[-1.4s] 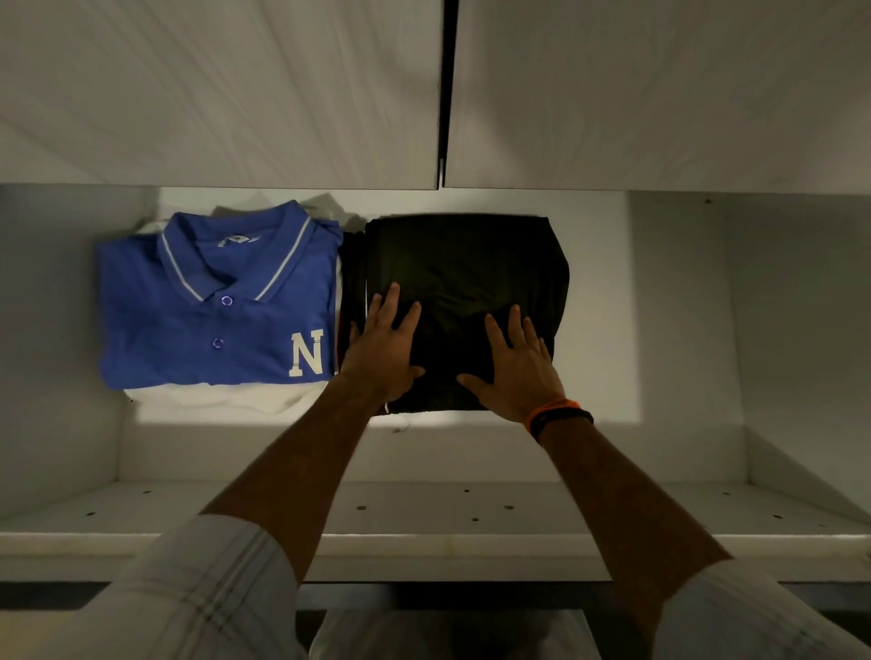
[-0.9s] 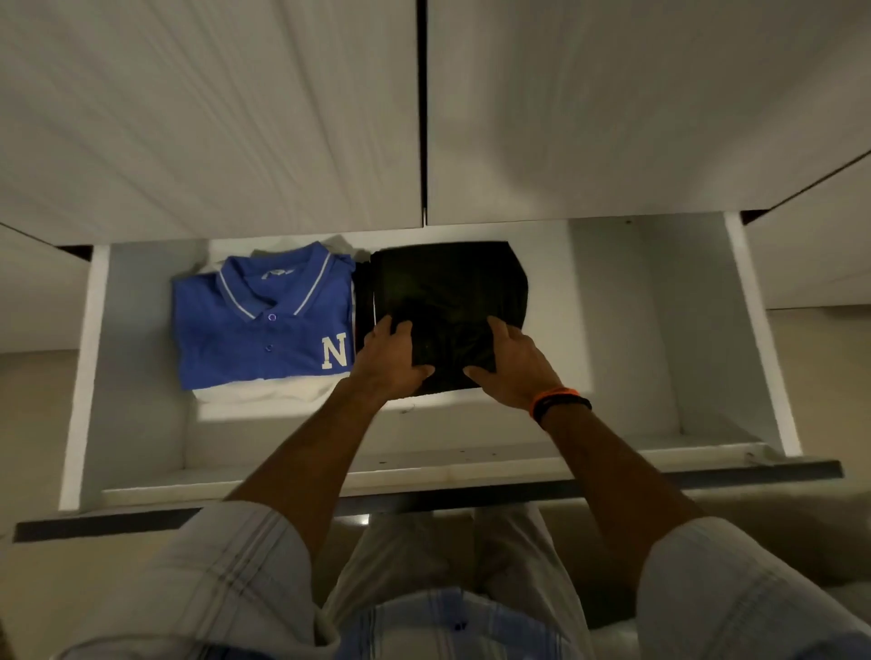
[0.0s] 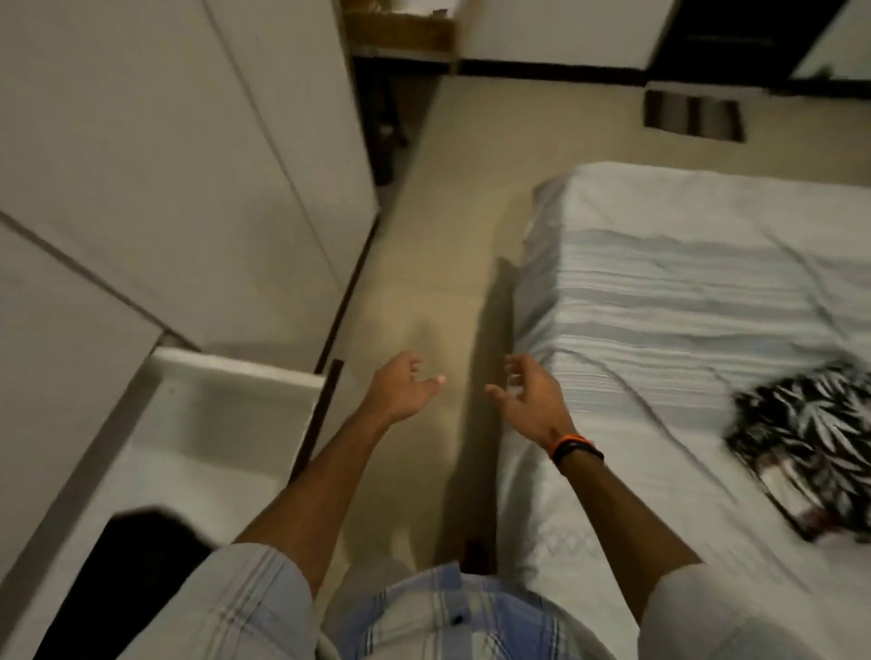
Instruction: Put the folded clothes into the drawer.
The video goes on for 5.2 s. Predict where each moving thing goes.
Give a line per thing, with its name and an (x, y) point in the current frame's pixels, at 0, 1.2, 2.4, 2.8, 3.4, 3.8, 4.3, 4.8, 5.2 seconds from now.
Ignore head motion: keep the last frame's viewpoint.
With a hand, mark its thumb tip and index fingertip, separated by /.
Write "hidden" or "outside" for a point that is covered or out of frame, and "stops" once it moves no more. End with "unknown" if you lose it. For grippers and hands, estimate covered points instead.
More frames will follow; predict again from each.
folded leaf-print clothes stack: (814, 449) outside outside (844, 467) outside outside outside (66, 652) (112, 571)
left hand: (438, 384)/(415, 366) (824, 396)/(789, 375) (823, 363)/(846, 413) (841, 451)/(796, 424) outside outside outside outside (16, 616)/(55, 644)
right hand: (482, 389)/(502, 362) (857, 471)/(836, 493) (853, 490)/(839, 484) (856, 489)/(853, 527) outside outside outside outside/(8, 604) (76, 538)/(90, 511)

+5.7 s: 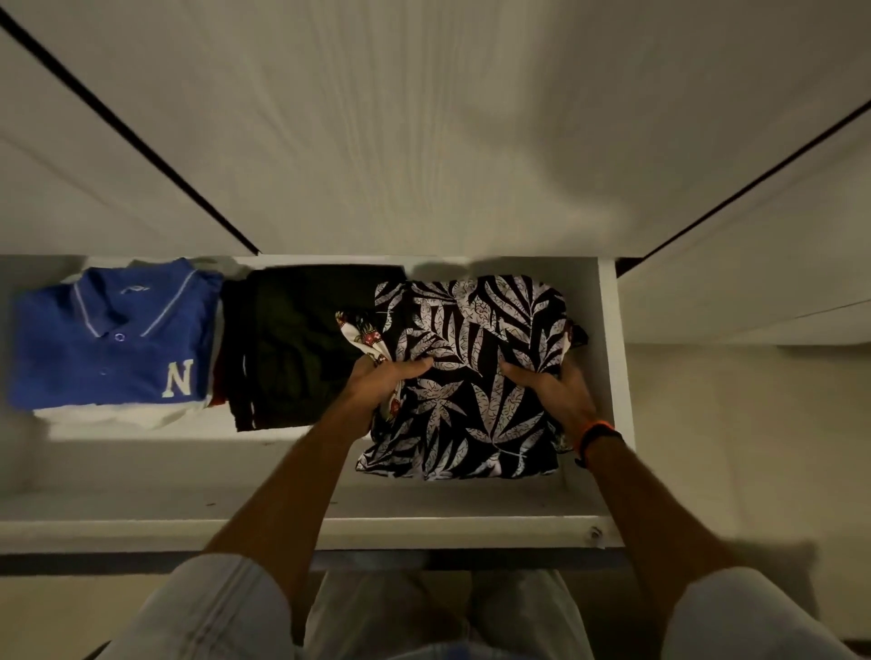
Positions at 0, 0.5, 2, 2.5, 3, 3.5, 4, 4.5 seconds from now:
folded leaf-print clothes stack: (464, 377) (473, 364) (477, 355) (468, 365) stops
white wardrobe drawer: (259, 435) (259, 435) (259, 435) (259, 435) (254, 437) (256, 436) (269, 408) (277, 347)
left hand: (432, 360)/(398, 353) (454, 348)/(415, 340) (450, 394)/(413, 345) (321, 458)/(293, 400) (201, 612)/(188, 525) outside/(173, 562) (215, 636)/(190, 530) (227, 508)/(198, 414)
right hand: (498, 366)/(523, 343) (504, 352)/(538, 332) (480, 401)/(508, 358) (372, 460)/(409, 414) (263, 607)/(310, 532) (256, 659)/(277, 567) (285, 621)/(282, 530) (293, 500)/(290, 412)

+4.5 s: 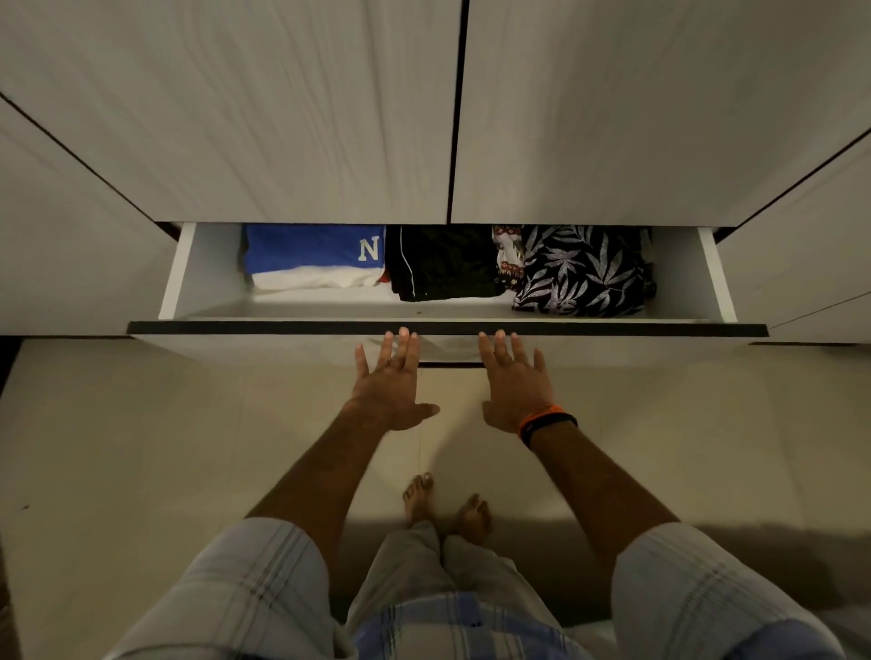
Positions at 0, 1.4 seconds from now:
white wardrobe drawer: (448, 297) (448, 246)
left hand: (439, 403)/(413, 332) (426, 251)/(408, 228)
right hand: (487, 399)/(486, 330) (501, 245)/(502, 247)

